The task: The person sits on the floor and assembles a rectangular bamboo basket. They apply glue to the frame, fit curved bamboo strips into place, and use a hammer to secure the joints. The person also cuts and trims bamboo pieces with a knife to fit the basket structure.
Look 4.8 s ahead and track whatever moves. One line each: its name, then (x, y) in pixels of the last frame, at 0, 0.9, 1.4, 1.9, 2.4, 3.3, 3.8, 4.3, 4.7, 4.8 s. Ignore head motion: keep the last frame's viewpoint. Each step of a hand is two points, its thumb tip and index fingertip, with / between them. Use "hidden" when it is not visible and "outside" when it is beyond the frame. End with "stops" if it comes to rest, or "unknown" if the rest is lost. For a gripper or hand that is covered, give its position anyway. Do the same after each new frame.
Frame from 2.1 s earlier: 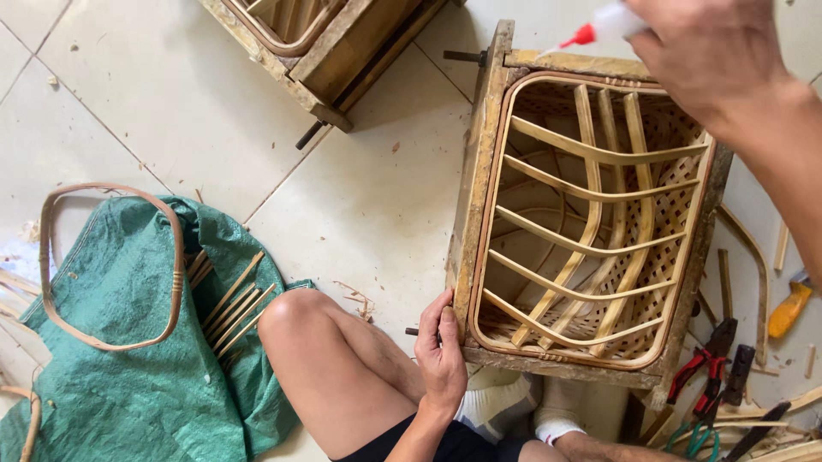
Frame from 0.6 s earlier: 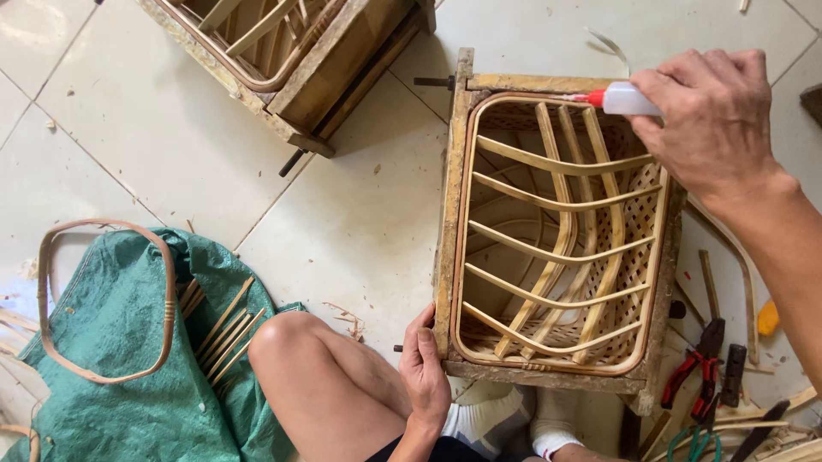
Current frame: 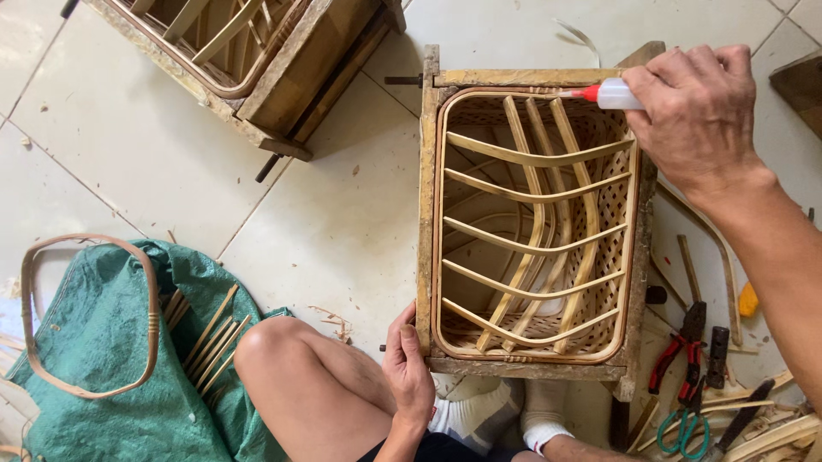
small glue bottle with red nozzle: (616, 94) (666, 100) (665, 192) (662, 196) (653, 228) (645, 292) (641, 333) (637, 373) (626, 375) (627, 374)
right hand: (632, 104)/(640, 91) (690, 106)/(696, 99) (673, 191)/(651, 191) (666, 198)/(647, 208) (657, 226)/(643, 237) (653, 292)/(634, 297) (646, 333)/(628, 335) (643, 373)/(623, 366) (633, 376)/(615, 375) (636, 375)/(616, 374)

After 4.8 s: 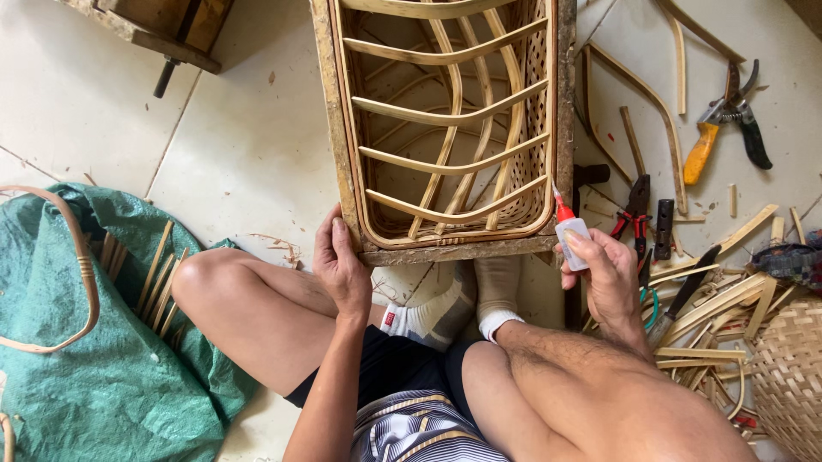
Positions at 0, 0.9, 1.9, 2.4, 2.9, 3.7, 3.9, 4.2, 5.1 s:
small glue bottle with red nozzle: (573, 240) (602, 240) (564, 242) (538, 243) (524, 242) (484, 246) (483, 245) (457, 245) (357, 150)
left hand: (338, 226)/(342, 206) (480, 257)/(484, 260) (478, 263)/(484, 262) (460, 257)/(467, 258) (452, 254)/(456, 258) (431, 258)/(439, 264) (424, 259)/(434, 263) (415, 257)/(426, 261) (386, 241)/(407, 250)
right hand: (579, 238)/(564, 244) (607, 263)/(612, 223) (576, 260)/(572, 222) (551, 260)/(549, 226) (540, 260)/(531, 226) (503, 261)/(490, 230) (503, 263)/(487, 230) (480, 261)/(466, 229) (378, 133)/(339, 126)

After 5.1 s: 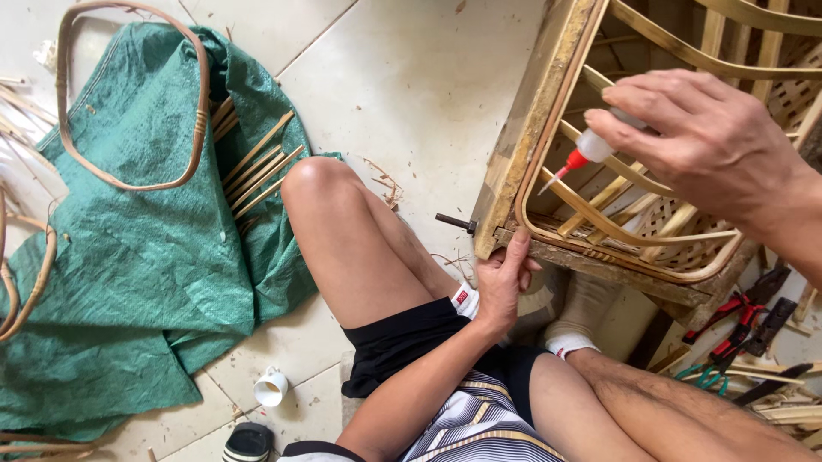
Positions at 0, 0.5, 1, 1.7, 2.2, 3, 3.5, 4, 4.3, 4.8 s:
small glue bottle with red nozzle: (597, 142) (571, 128) (607, 38) outside outside outside outside outside outside outside
left hand: (521, 235)/(531, 251) (527, 223)/(532, 227) (522, 226)/(533, 234) (521, 233)/(532, 238) (524, 236)/(535, 241) (518, 242)/(528, 245) (514, 242)/(525, 246) (508, 242)/(521, 249) stops
right hand: (630, 136)/(600, 111) (602, 102)/(581, 83) (638, 16)/(615, 0) outside outside outside outside outside outside outside

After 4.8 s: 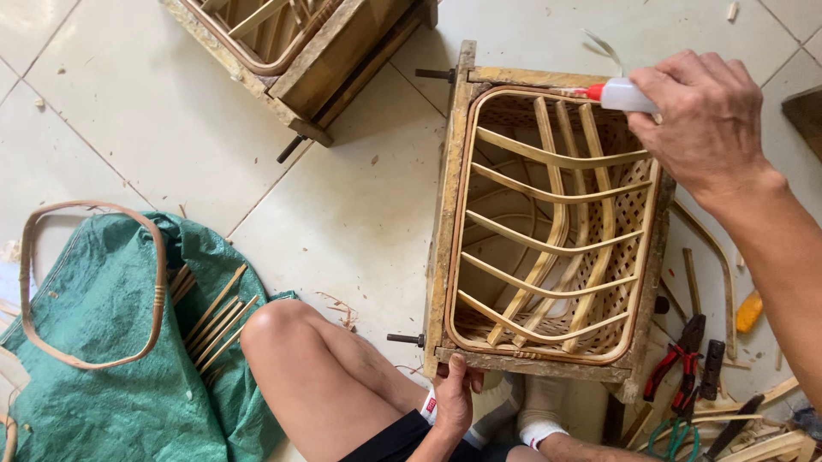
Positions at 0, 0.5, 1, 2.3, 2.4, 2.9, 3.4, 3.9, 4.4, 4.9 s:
small glue bottle with red nozzle: (623, 95) (665, 101) (676, 104) (675, 252) (668, 251) (660, 311) (652, 346) (654, 391) (684, 379) (681, 371)
left hand: (456, 353)/(473, 357) (452, 353)/(470, 350) (450, 351)/(468, 349) (446, 346)/(466, 348) (446, 345)/(466, 348) (447, 347)/(467, 349) (445, 348)/(464, 357) (473, 356)/(495, 372) (559, 361)/(559, 369) (555, 362)/(554, 372)
right hand: (633, 113)/(639, 86) (671, 117)/(682, 93) (686, 114)/(695, 98) (681, 249)/(660, 252) (676, 253)/(655, 256) (668, 310)/(647, 308) (659, 346)/(639, 343) (651, 398)/(644, 388) (688, 397)/(699, 371) (689, 390)/(690, 360)

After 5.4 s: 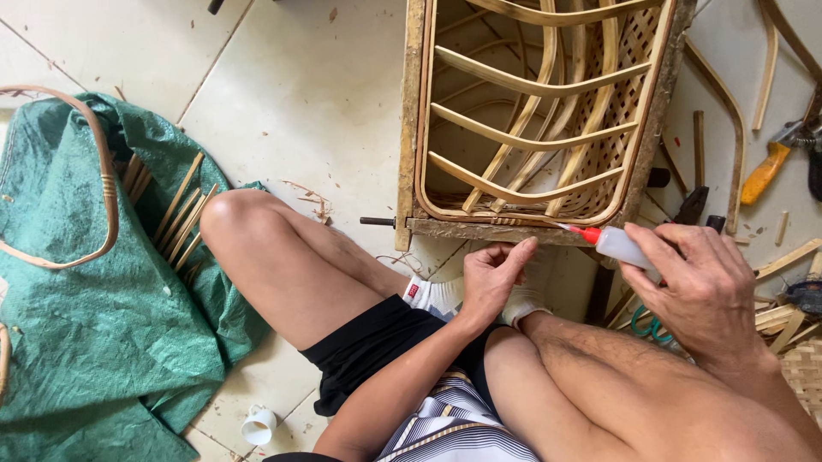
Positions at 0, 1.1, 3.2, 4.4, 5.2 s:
small glue bottle with red nozzle: (622, 245) (577, 240) hidden (672, 83) (672, 83)
rounded rectangular rattan hoop: (45, 177) (45, 177) (41, 167) outside (482, 4)
dark-bladed knife: outside outside outside outside (659, 282)
left hand: (529, 244)/(531, 259) (513, 243)/(516, 258) (145, 201)/(142, 200) (448, 201)/(460, 177) (455, 223)/(465, 197)
right hand: (628, 269)/(634, 229) (591, 262)/(589, 222) (685, 240)/(696, 236) (654, 287)/(660, 299) (595, 247)/(577, 219)

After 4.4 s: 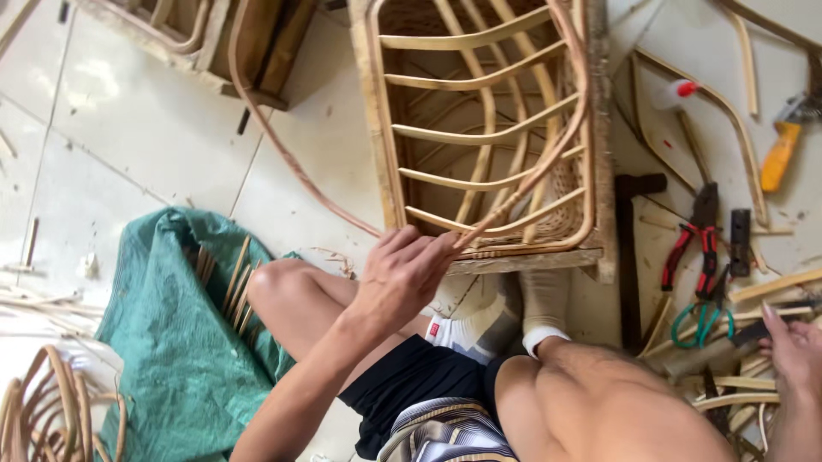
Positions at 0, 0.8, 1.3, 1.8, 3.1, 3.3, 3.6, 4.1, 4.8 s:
rounded rectangular rattan hoop: (411, 90) (404, 114) (480, 116) (440, 66) (409, 98) (411, 96) (413, 107) (441, 99) (417, 116)
dark-bladed knife: (738, 339) (633, 313) (680, 261) (643, 286) (561, 336) (551, 336) (572, 327) (548, 328) (569, 317)
left hand: (450, 256)/(453, 235) (460, 274)/(462, 251) (422, 215)/(427, 194) (441, 211)/(444, 191) (430, 318)/(446, 280) (422, 321)/(439, 288) (421, 339)/(435, 303) (436, 317)/(453, 280) (411, 350)/(432, 315)
right hand: (762, 298)/(780, 312) (615, 275)/(596, 247) (669, 224)/(627, 210) (633, 249)/(593, 214) (535, 312)/(501, 290) (532, 317)/(501, 295) (554, 306)/(527, 295) (523, 307)/(493, 275) (555, 305)/(531, 279)

